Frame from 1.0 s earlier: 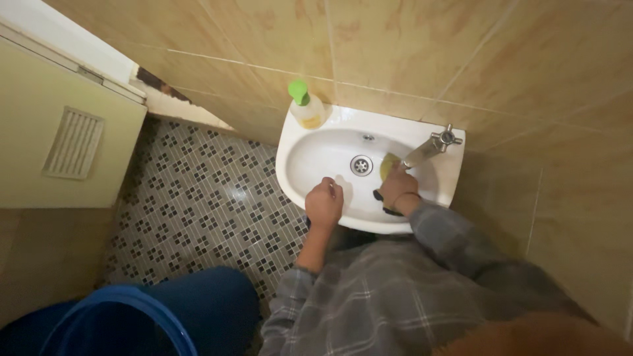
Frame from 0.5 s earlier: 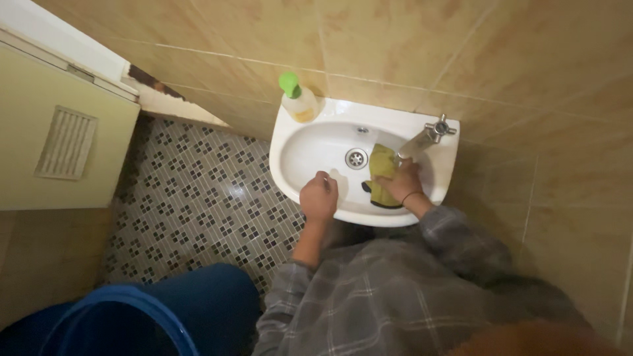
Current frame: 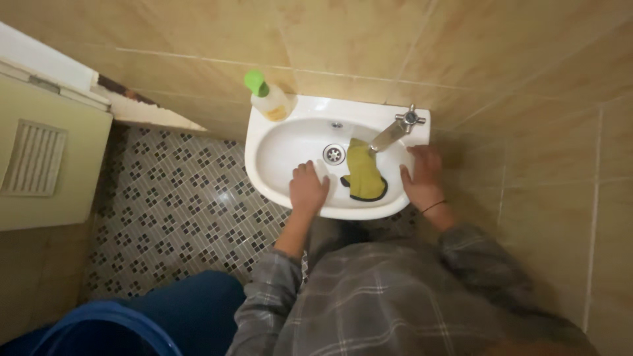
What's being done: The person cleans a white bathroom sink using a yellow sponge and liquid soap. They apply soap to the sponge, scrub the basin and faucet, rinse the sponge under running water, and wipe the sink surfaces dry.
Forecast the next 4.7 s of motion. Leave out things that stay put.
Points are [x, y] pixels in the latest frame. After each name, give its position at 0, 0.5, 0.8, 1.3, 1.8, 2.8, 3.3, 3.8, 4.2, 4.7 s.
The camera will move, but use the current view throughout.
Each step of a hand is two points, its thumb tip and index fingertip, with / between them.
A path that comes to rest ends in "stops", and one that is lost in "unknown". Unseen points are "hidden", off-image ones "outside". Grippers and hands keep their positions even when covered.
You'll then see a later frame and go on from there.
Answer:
yellow cleaning sponge cloth with black trim: [364, 172] [361, 160] [359, 159] [288, 154] [380, 166] [384, 182] [290, 165] [341, 178] [343, 182] [293, 166]
left hand: [330, 178]/[313, 163] [384, 173]/[371, 148] [377, 177]/[370, 150] [295, 173]/[300, 149] [391, 183]/[389, 166] [391, 196]/[389, 181] [313, 181]/[300, 170] [351, 189]/[346, 178] [352, 192]/[347, 191] [313, 177]/[304, 159]
right hand: [401, 167]/[407, 151] [398, 170]/[400, 155] [398, 170]/[400, 157] stops

